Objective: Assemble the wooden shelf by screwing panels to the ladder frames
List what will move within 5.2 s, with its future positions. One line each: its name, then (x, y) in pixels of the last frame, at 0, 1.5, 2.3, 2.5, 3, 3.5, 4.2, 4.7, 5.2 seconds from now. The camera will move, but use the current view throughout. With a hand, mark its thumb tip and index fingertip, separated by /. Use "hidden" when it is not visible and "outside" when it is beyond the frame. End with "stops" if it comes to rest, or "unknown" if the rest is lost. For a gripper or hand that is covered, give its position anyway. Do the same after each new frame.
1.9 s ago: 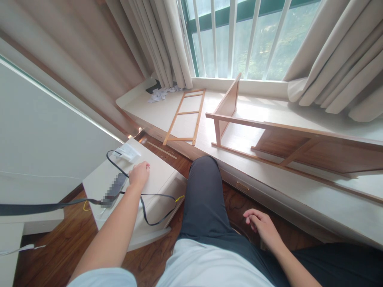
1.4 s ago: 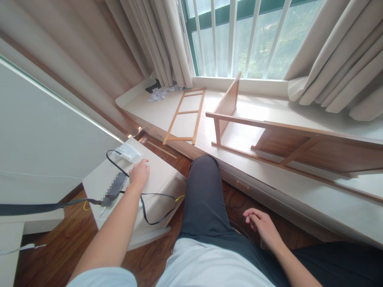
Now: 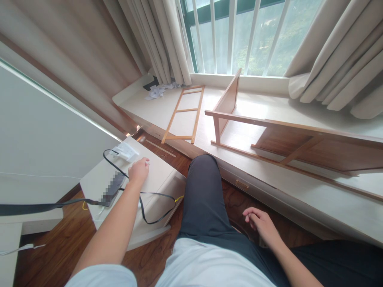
left hand: (147, 165)/(149, 162) (146, 165)/(148, 162) (146, 166)/(147, 160) (146, 165)/(147, 158) (149, 158)/(148, 151) (194, 163)/(194, 159) (236, 180)/(235, 179) (243, 186)/(240, 186) (248, 186)/(240, 192)
right hand: (249, 216)/(243, 216) (249, 216)/(243, 216) (249, 216)/(244, 216) (249, 216)/(244, 216) (249, 216)/(243, 216) (251, 215)/(245, 215) (253, 214)/(246, 212) (253, 214)/(246, 212) (254, 209)/(248, 207)

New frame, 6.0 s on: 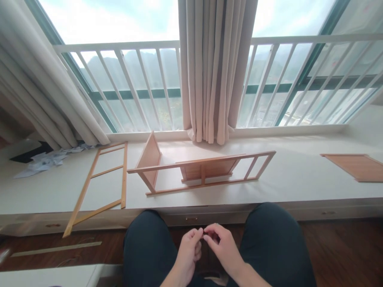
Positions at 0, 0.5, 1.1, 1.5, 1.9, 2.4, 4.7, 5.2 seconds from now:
wooden shelf panel: (207, 170) (207, 170) (209, 165) (212, 164) (210, 159) (201, 151) hidden hidden
small metal screw: (203, 232) (218, 193) hidden hidden hidden hidden (203, 163) (202, 163)
small screwdriver: hidden (235, 202) hidden hidden hidden hidden (211, 169) (209, 169)
left hand: (202, 228)/(198, 240) (202, 191)/(200, 200) (218, 153)/(208, 158) (229, 154)/(217, 159) (217, 154)/(211, 155) (196, 143)/(197, 145) unknown
right hand: (205, 237)/(203, 237) (222, 194)/(220, 196) (228, 166)/(227, 171) (217, 173)/(217, 176) (212, 164)/(211, 168) (213, 169)/(214, 173) (204, 165)/(205, 168) (203, 164)/(204, 168)

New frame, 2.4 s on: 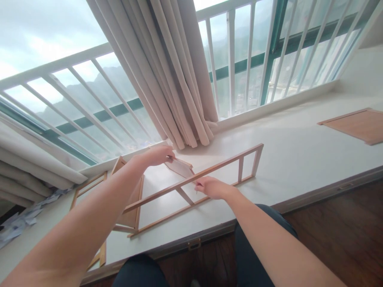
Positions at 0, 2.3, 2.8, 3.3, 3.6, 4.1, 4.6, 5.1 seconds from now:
wooden shelf panel: (180, 167) hidden hidden hidden (174, 169) stops
right hand: (196, 188)/(200, 192) (176, 197)/(180, 197) (174, 195)/(179, 199) (174, 194)/(179, 197) (173, 194)/(176, 192) (174, 192)/(176, 184) stops

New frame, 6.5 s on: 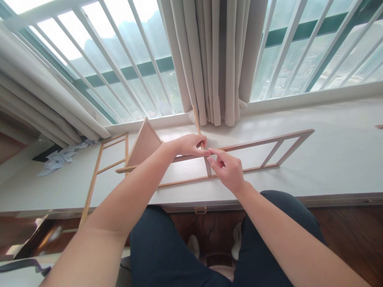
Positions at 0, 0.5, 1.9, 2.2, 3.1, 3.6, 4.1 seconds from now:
small screwdriver: hidden (230, 161) (216, 169) (216, 170) (214, 169) (205, 166) (211, 170)
right hand: (211, 158)/(209, 151) (227, 159)/(222, 160) (211, 168)/(206, 166) (211, 168)/(206, 167) (211, 169)/(205, 167) (204, 169)/(204, 171) (207, 168)/(204, 167)

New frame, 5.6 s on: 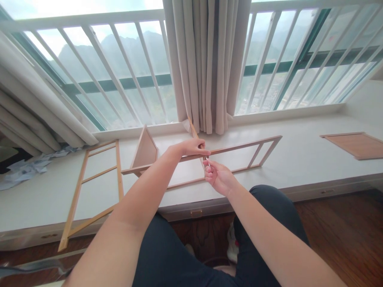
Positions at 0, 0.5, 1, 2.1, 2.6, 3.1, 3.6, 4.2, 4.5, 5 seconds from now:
right hand: (206, 160)/(205, 163) (213, 162)/(217, 168) (209, 162)/(214, 169) (207, 158)/(211, 167) (209, 157)/(213, 170) (208, 162)/(214, 169) stops

